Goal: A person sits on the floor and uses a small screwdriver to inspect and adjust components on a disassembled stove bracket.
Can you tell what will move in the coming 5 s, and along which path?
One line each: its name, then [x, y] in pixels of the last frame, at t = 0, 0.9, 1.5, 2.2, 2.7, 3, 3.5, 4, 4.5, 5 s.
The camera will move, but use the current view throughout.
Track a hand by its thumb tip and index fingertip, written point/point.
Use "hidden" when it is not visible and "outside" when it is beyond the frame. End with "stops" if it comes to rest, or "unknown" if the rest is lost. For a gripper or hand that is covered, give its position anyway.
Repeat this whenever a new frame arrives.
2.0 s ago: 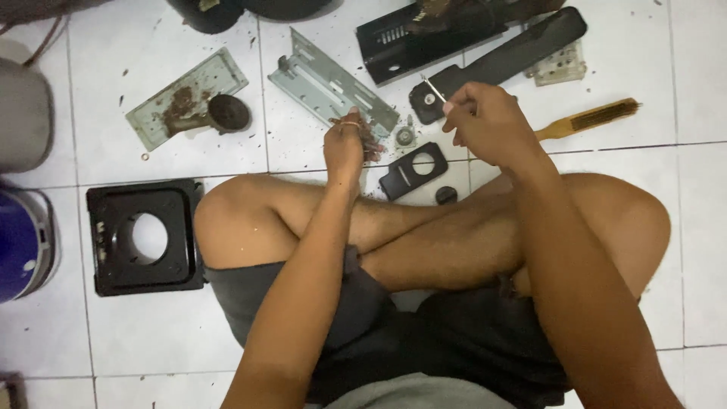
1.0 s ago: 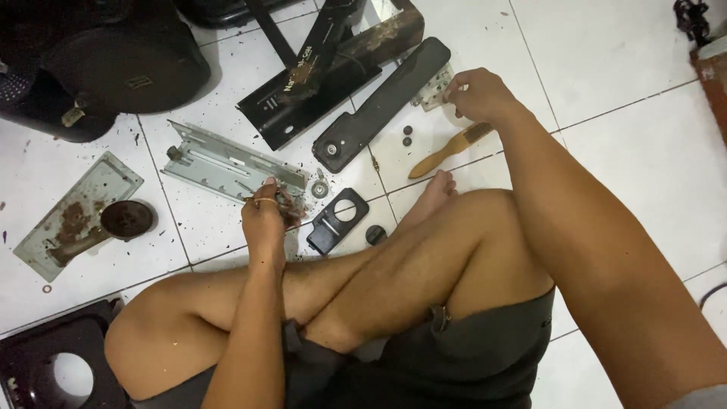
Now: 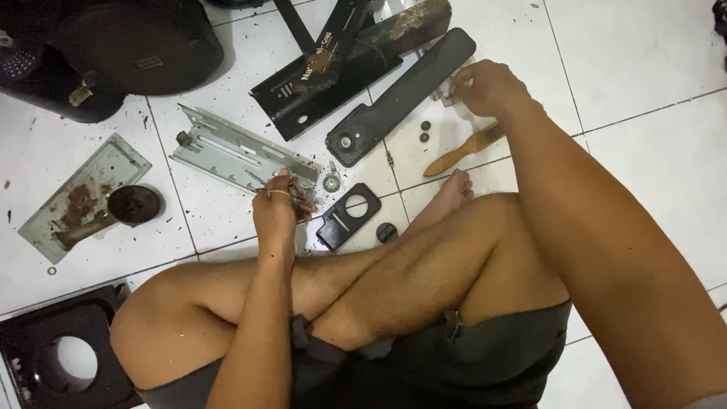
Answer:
green-handled screwdriver: hidden [451, 75] [346, 190] [332, 192] [310, 203] [305, 217] [308, 213] [309, 214] [311, 211] [323, 223]
small metal gas valve assembly with copper tube: [296, 193] [296, 194] [283, 203] [290, 195] [275, 206] [271, 206] [271, 207] [273, 208] stops
left hand: [281, 173]/[299, 183] [281, 169]/[298, 180] [251, 176]/[288, 178] [254, 181]/[289, 174] [237, 176]/[272, 178] [241, 178]/[274, 184] [247, 176]/[276, 183] [249, 178]/[277, 184] [253, 178]/[271, 177] [258, 175]/[280, 184]
right hand: [462, 92]/[456, 96] [456, 79]/[459, 97] [323, 196]/[323, 198] [307, 189]/[311, 206] [305, 210]/[297, 195] [303, 225]/[280, 206] [307, 219]/[283, 201] [305, 217]/[279, 202] [307, 211]/[286, 196] [306, 220]/[296, 201]

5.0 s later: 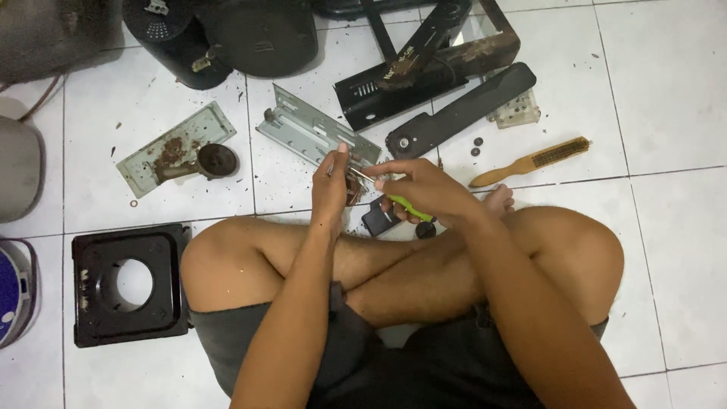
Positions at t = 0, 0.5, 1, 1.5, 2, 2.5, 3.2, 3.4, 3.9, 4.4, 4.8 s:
green-handled screwdriver: [393, 197] [393, 195] [394, 195] [391, 190] [395, 187] [399, 184] [386, 183] [385, 182] [394, 183] stops
right hand: [382, 189]/[372, 174] [382, 185]/[371, 173] [384, 188]/[372, 174] [393, 188]/[376, 177] [396, 195]/[377, 181] [388, 183]/[396, 183] [397, 176]/[406, 205] [387, 180]/[398, 194] [377, 182]/[405, 188] [386, 191]/[404, 179] [384, 183]/[405, 182]

